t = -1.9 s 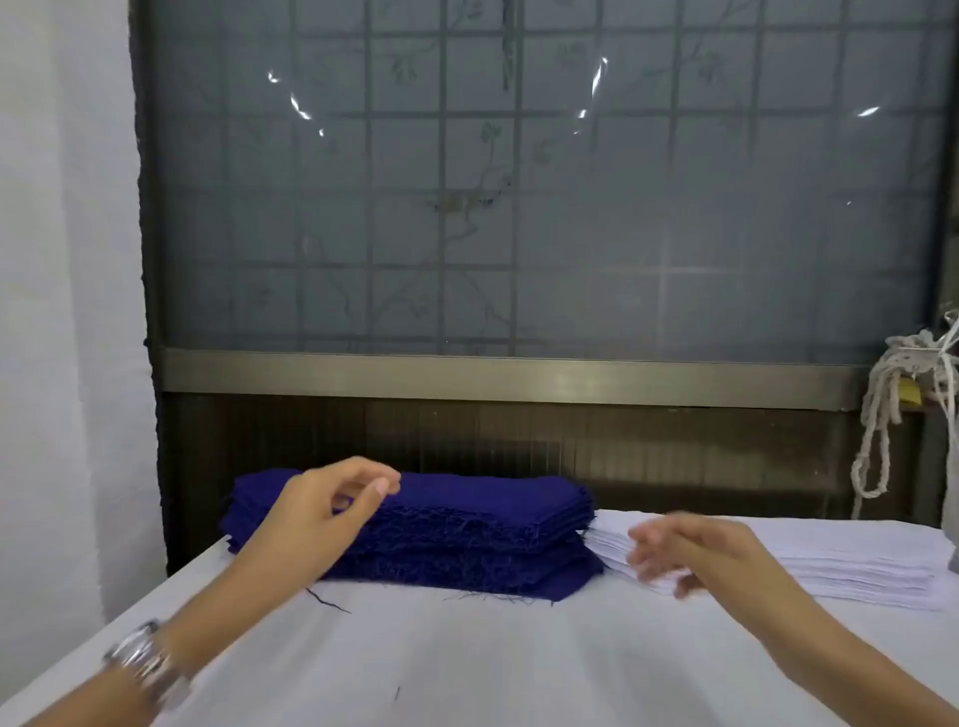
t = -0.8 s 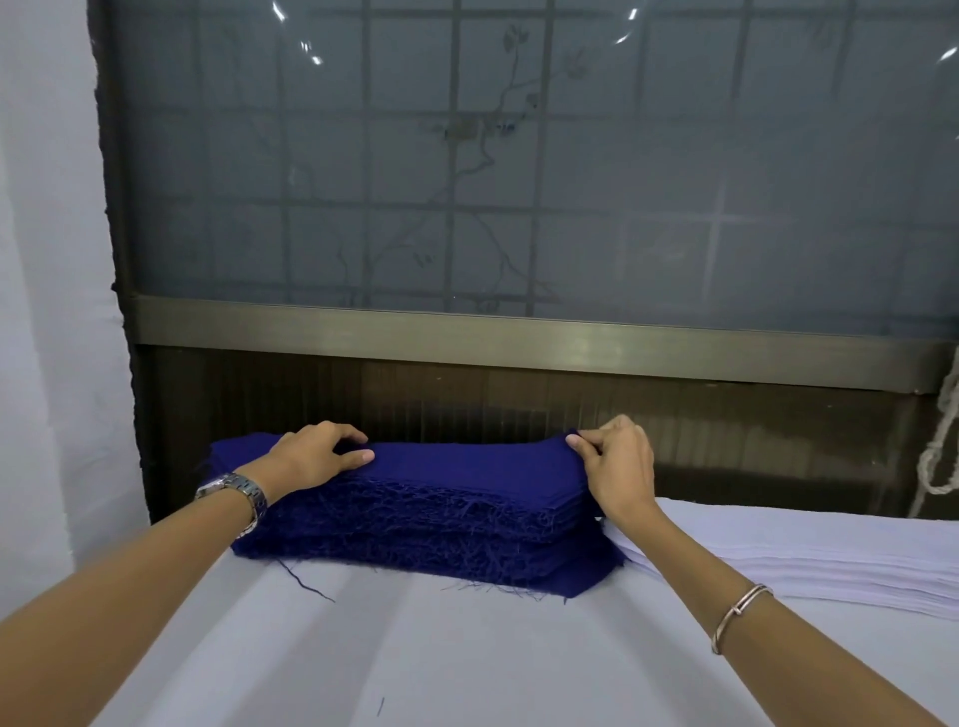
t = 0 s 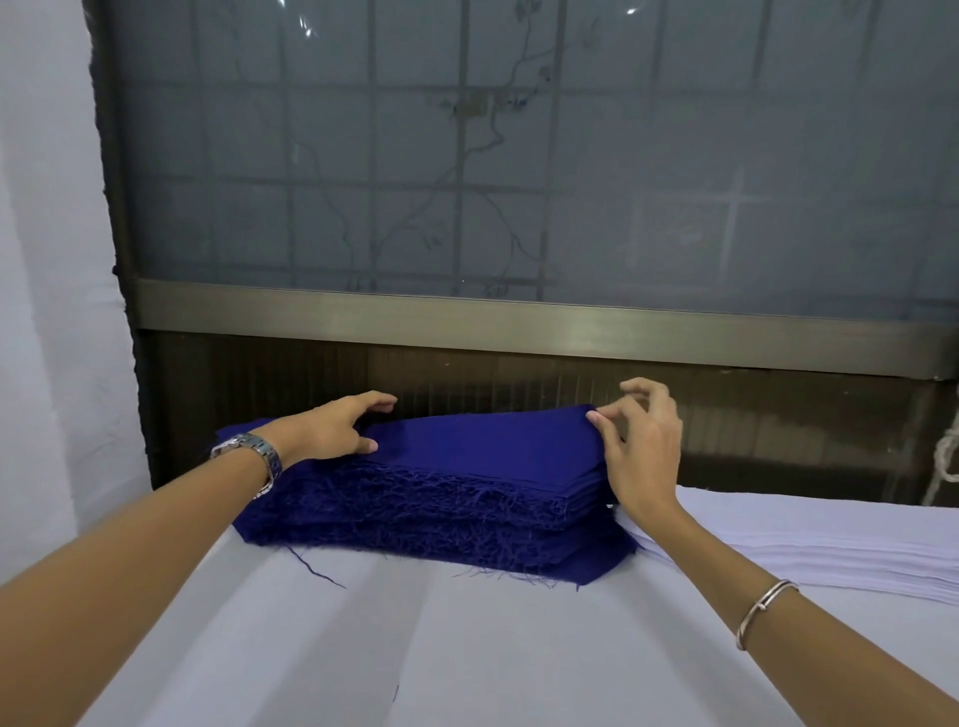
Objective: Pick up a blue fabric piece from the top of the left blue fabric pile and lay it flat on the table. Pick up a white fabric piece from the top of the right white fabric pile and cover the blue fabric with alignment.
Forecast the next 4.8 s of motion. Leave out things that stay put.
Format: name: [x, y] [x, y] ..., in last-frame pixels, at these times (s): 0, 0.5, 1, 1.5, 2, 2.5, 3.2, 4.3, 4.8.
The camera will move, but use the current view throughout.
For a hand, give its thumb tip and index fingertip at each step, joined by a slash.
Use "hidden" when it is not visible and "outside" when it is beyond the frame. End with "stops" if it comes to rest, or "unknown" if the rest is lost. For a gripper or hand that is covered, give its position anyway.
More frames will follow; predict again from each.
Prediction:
blue fabric piece: [435, 444] [433, 436] [495, 464] [659, 697] [662, 717] [655, 713] outside stops
white fabric piece: [824, 520] [824, 520] [824, 520] [824, 520] [824, 520] [824, 520] [824, 520] [803, 516] [818, 512]
left hand: [372, 447]/[393, 402] [344, 418]/[346, 405] [353, 408]/[357, 420] [463, 628]/[430, 638] [469, 665]/[396, 627] [480, 643]/[438, 584] [679, 482]/[689, 468] [674, 490]/[663, 463] [672, 496]/[671, 478]
right hand: [596, 416]/[598, 421] [612, 398]/[610, 401] [763, 439]/[774, 454] [949, 673]/outside [950, 698]/outside outside outside outside outside

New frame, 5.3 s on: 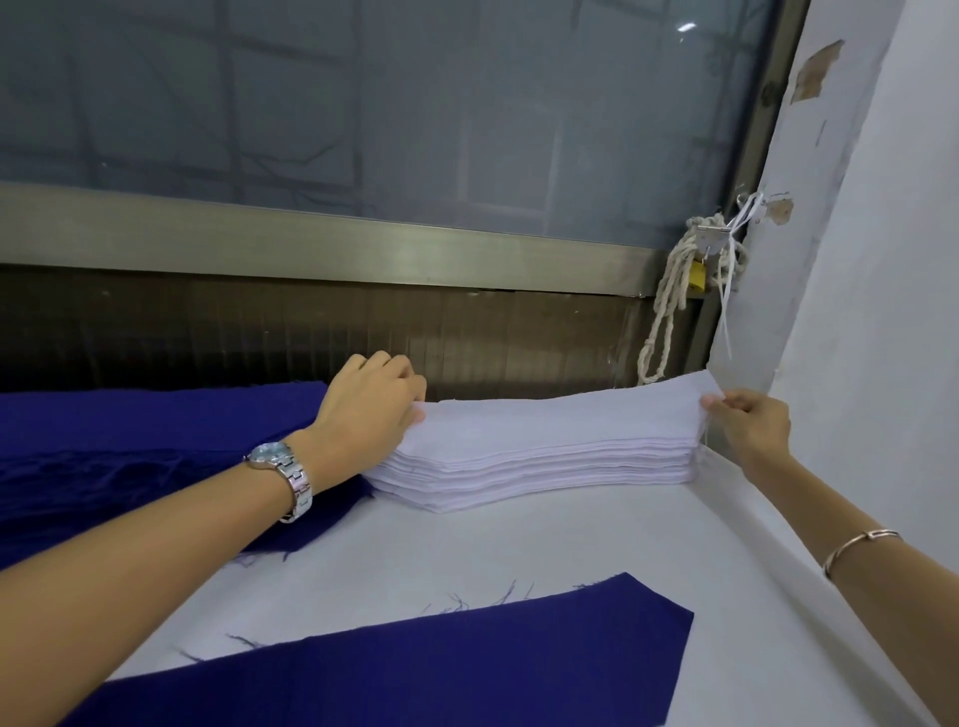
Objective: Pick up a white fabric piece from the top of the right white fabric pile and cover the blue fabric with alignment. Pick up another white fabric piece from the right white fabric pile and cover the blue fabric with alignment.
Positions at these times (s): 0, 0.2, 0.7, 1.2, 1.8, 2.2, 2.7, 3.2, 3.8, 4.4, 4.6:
white fabric piece: [547, 421] [561, 393] [454, 452] [373, 658] [359, 687] [373, 679] [359, 677] [366, 693] stops
white fabric piece: hidden [527, 465] [527, 465] [527, 465] [527, 465] [527, 465] [527, 465] [527, 465] [527, 465] [533, 433] [531, 432]
left hand: [424, 397]/[422, 391] [415, 350]/[412, 362] [220, 416]/[205, 461] outside outside outside outside [65, 644]/[33, 606] [406, 406]/[406, 411] [402, 421]/[393, 430] [406, 424]/[393, 427]
right hand: [705, 396]/[706, 402] [715, 391]/[718, 399] [671, 434]/[679, 450] [642, 577]/[669, 591] [641, 620]/[676, 622] [647, 620]/[683, 606] [657, 621]/[661, 610] [667, 529]/[670, 541] [677, 414]/[676, 428] [683, 412]/[685, 424] [683, 412]/[680, 419]

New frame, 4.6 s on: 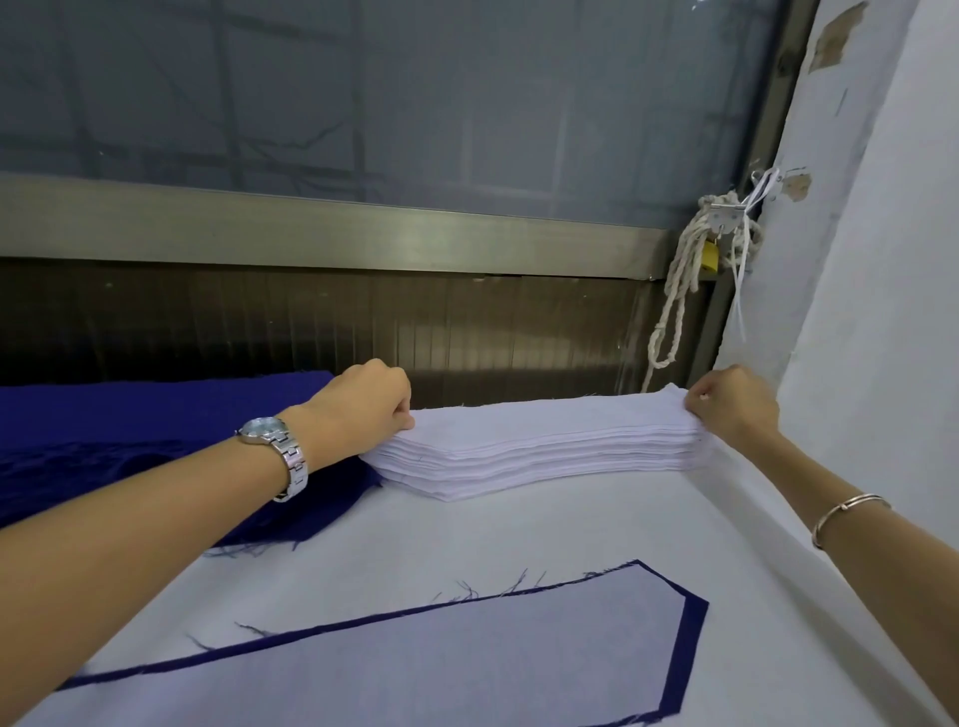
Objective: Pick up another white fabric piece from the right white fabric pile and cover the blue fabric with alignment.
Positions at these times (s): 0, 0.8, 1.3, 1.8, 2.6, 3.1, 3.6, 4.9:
white fabric piece: [539, 418] [549, 411] [565, 401] [496, 425] outside [328, 721] [337, 710] [377, 672]
left hand: [412, 413]/[400, 416] [414, 417]/[416, 401] [424, 377]/[419, 372] [295, 374]/[296, 389] outside outside outside outside
right hand: [695, 398]/[692, 404] [708, 398]/[705, 392] [733, 385]/[731, 379] [709, 397]/[712, 410] [637, 589]/[676, 591] [640, 611]/[680, 601] [648, 605]/[671, 601] [621, 530]/[620, 538]

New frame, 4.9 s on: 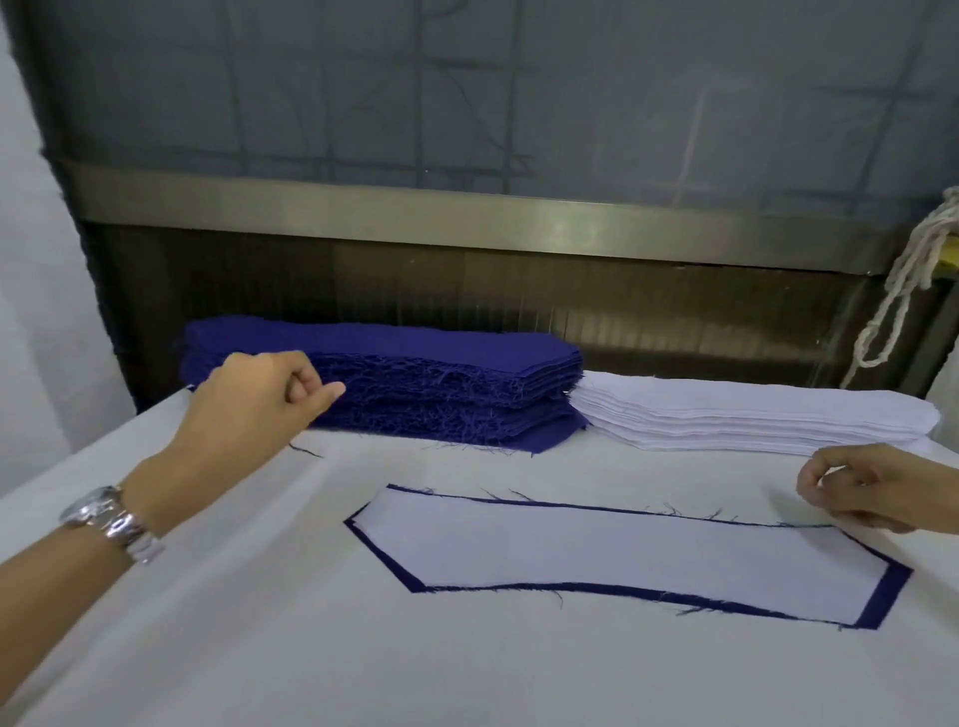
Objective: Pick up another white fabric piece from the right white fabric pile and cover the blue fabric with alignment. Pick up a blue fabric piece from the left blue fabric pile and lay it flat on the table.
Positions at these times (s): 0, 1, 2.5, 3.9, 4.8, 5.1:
blue fabric piece: [382, 342] [398, 341] [526, 356] [605, 548] [615, 548] [620, 549]
left hand: [339, 385]/[312, 400] [306, 325]/[305, 321] [314, 306]/[314, 324] [383, 491]/[351, 521] [396, 505]/[365, 477] [416, 500]/[385, 500]
right hand: [812, 501]/[810, 507] [547, 338]/[555, 323] [755, 353]/[751, 351] [837, 545]/[858, 551] [829, 554]/[853, 552] [830, 557]/[823, 519]

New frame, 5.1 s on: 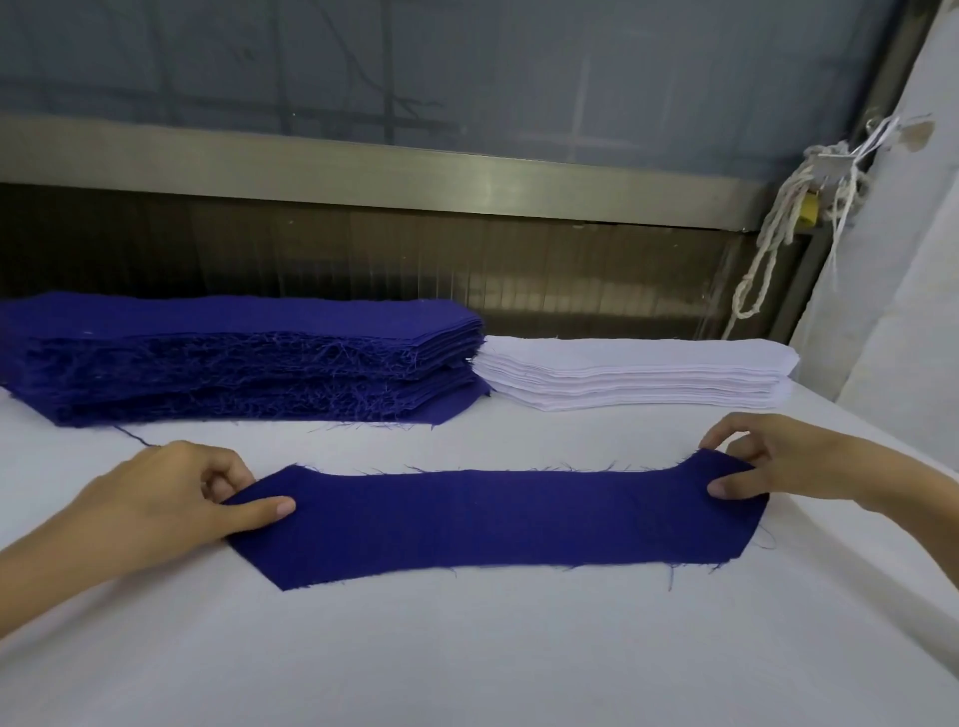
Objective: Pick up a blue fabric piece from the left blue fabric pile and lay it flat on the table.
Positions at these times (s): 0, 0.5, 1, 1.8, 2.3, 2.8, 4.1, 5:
blue fabric piece: [502, 519] [502, 519] [598, 423] [669, 447] [675, 446] [677, 446] [578, 438] [578, 438]
left hand: [287, 491]/[260, 493] [269, 500]/[272, 502] [360, 419]/[362, 427] [497, 435]/[465, 458] [504, 433]/[472, 463] [508, 430]/[476, 460] [194, 287]/[193, 287] [110, 302]/[102, 301]
right hand: [706, 496]/[702, 462] [714, 487]/[711, 482] [785, 399]/[769, 391] [829, 436]/[850, 450] [846, 440]/[876, 455] [856, 440]/[882, 460] [527, 331]/[526, 332] [429, 307]/[435, 314]

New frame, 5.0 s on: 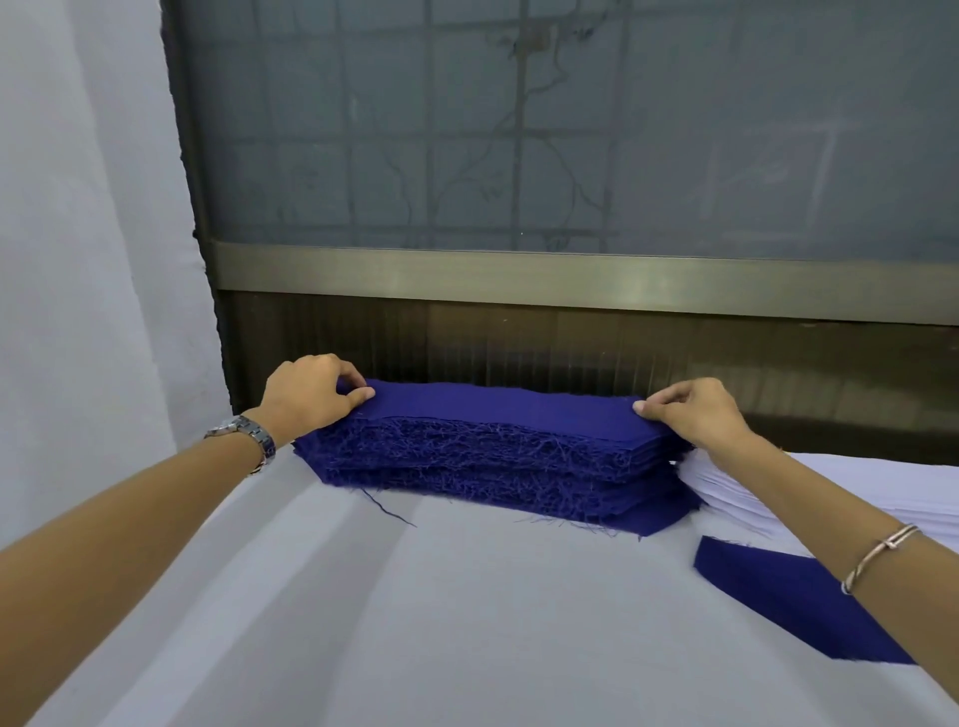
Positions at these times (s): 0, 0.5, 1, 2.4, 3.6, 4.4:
blue fabric piece: [487, 406] [488, 408] [491, 407] [587, 387] [720, 708] [703, 696]
left hand: [370, 386]/[363, 384] [370, 388]/[364, 382] [370, 389]/[364, 384] [390, 329]/[390, 335] [477, 605]/[431, 592] [470, 574]/[444, 535]
right hand: [631, 405]/[638, 412] [635, 394]/[637, 394] [649, 391]/[659, 371] [845, 373]/[851, 359] outside outside

